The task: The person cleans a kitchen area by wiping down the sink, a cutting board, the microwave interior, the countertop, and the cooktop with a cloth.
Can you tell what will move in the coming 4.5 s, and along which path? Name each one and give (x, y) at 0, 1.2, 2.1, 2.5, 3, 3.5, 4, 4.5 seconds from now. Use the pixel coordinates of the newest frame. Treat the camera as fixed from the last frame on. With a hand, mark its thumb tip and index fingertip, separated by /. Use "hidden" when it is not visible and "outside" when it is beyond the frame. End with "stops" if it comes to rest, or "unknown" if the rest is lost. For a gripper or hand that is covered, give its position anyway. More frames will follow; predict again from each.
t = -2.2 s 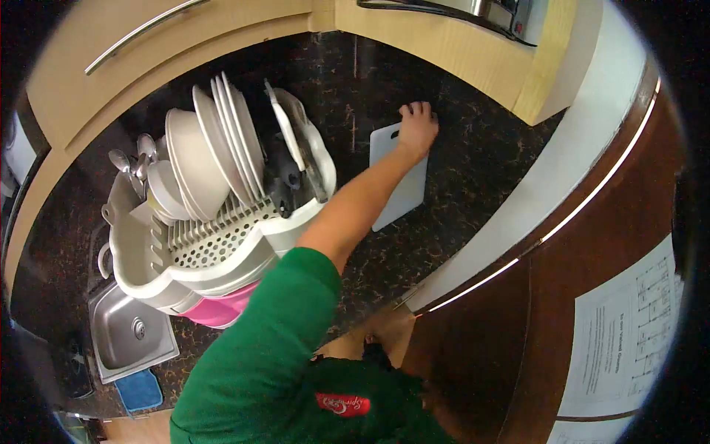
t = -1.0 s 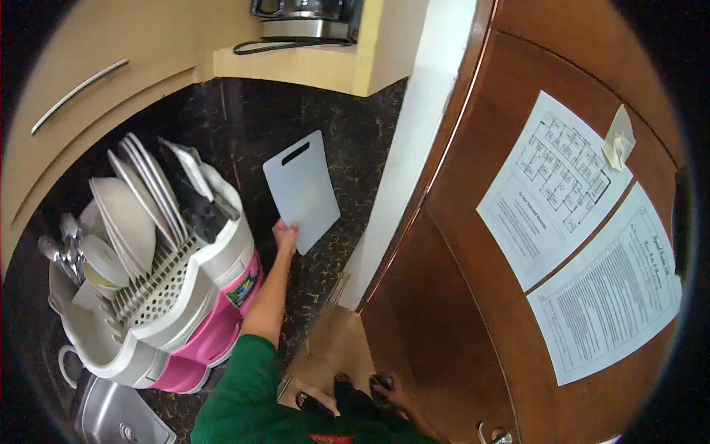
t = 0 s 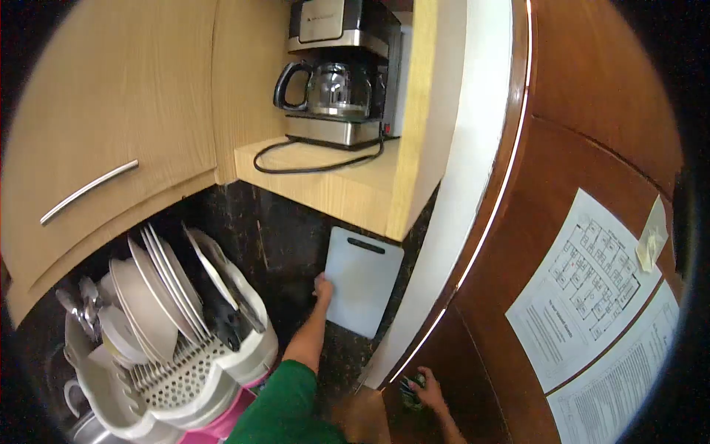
white plastic cutting board: (361, 282) (360, 267) (355, 274) stops
green and yellow striped cloth: (413, 393) (376, 333) (338, 443) outside outside outside hidden hidden
left hand: (323, 281)/(323, 279) (358, 281)/(339, 268) (338, 435)/(329, 435) outside unknown
right hand: (409, 384)/(420, 370) (370, 305)/(380, 306) (342, 420)/(336, 414) outside outside outside unknown

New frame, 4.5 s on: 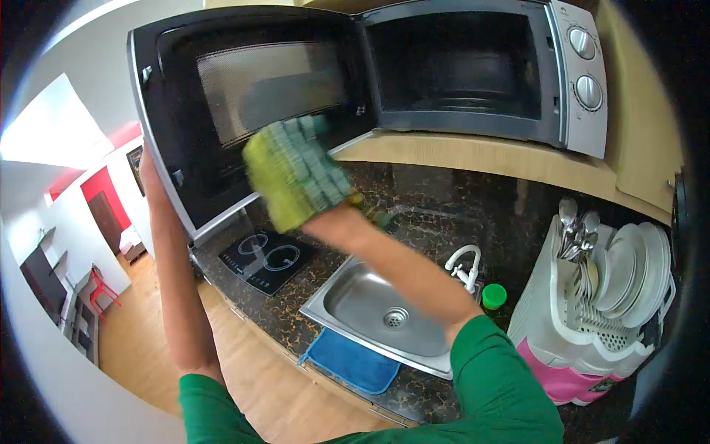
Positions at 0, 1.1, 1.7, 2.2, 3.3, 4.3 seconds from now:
green and yellow striped cloth: (297, 172) (192, 103) (366, 150) (317, 172) (439, 421) (230, 368)
microwave door: (255, 105) (255, 94) (251, 101) (254, 101) (316, 90) (316, 90)
left hand: (150, 136)/(167, 121) (150, 128)/(169, 113) (159, 137)/(178, 118) (153, 150)/(170, 132) (293, 442)/outside outside
right hand: (275, 194)/(267, 161) (206, 71)/(176, 42) (349, 128)/(342, 111) (292, 190)/(283, 169) (436, 421)/(432, 418) (232, 373)/(231, 374)

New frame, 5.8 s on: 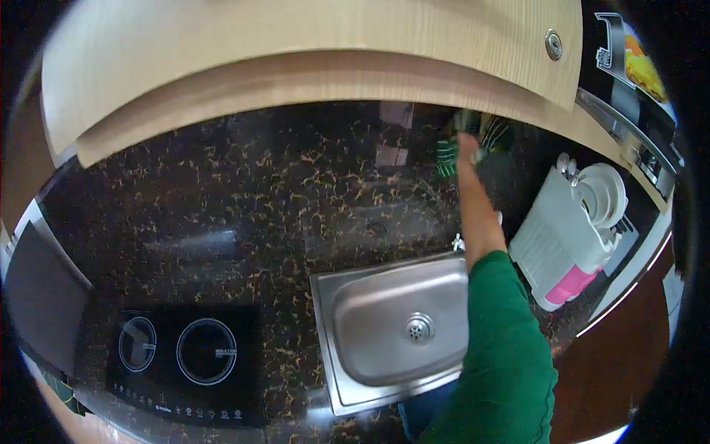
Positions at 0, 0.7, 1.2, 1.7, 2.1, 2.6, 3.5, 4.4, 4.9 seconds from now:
green and yellow striped cloth: hidden hidden (423, 227) (438, 240) (407, 256) (481, 219) (435, 273) (329, 287) outside

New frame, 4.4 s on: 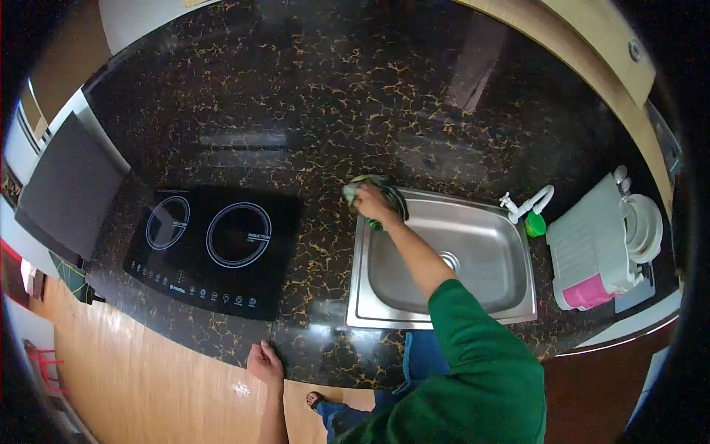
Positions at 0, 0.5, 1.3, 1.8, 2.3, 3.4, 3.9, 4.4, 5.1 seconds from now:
green and yellow striped cloth: (377, 198) (331, 366) (502, 279) (385, 259) (373, 379) (356, 300) (382, 191) (375, 212) (379, 264)
left hand: (263, 343)/(265, 354) (247, 383)/(253, 393) (277, 428)/(280, 433) (298, 437)/(304, 443) (275, 413)/(279, 418) (287, 435)/(291, 439) outside (291, 443)/outside outside
right hand: (355, 201)/(356, 195) (316, 387)/(312, 385) (496, 281)/(507, 271) (381, 265)/(384, 251) (394, 352)/(385, 336) (356, 294)/(347, 287) (367, 210)/(368, 198) (369, 214)/(369, 207) (374, 248)/(374, 242)

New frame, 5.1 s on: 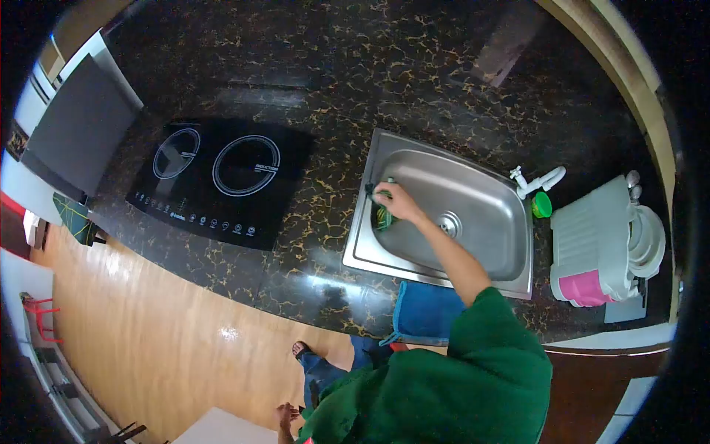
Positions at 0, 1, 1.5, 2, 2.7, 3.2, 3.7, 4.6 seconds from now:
green and yellow striped cloth: (383, 208) (386, 285) (512, 91) (369, 128) (464, 154) (342, 127) (281, 319) (279, 385)
left hand: (287, 400)/(292, 406) (268, 372)/(273, 378) (291, 374)/(294, 380) (276, 358)/(280, 364) (283, 370)/(287, 373) (278, 387)/(284, 391) (245, 366)/(250, 369) (219, 371)/(218, 359)
right hand: (380, 191)/(381, 185) (376, 267)/(376, 266) (513, 84)/(530, 79) (389, 120)/(400, 112) (439, 147)/(458, 144) (325, 140)/(325, 125) (276, 347)/(264, 338) (363, 358)/(341, 341)

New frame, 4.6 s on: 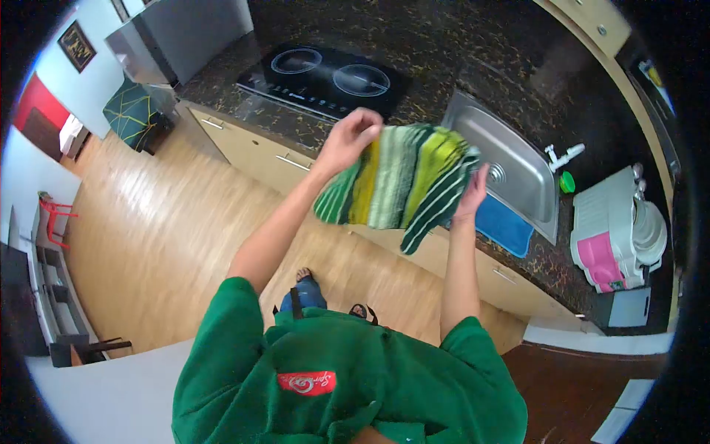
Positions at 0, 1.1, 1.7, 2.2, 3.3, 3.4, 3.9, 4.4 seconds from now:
green and yellow striped cloth: (399, 181) (213, 87) (194, 78) (217, 81) (319, 152) (280, 145) (258, 74) outside
left hand: (375, 134)/(374, 129) (183, 229)/(184, 233) (169, 220)/(171, 225) (169, 228)/(171, 233) (297, 165)/(307, 170) (285, 153)/(296, 158) (260, 74)/(270, 69) outside
right hand: (465, 169)/(451, 156) (210, 87)/(212, 79) (182, 92)/(184, 84) (200, 91)/(207, 86) (315, 156)/(312, 156) (289, 147)/(286, 147) (262, 66)/(264, 57) (414, 167)/(429, 165)

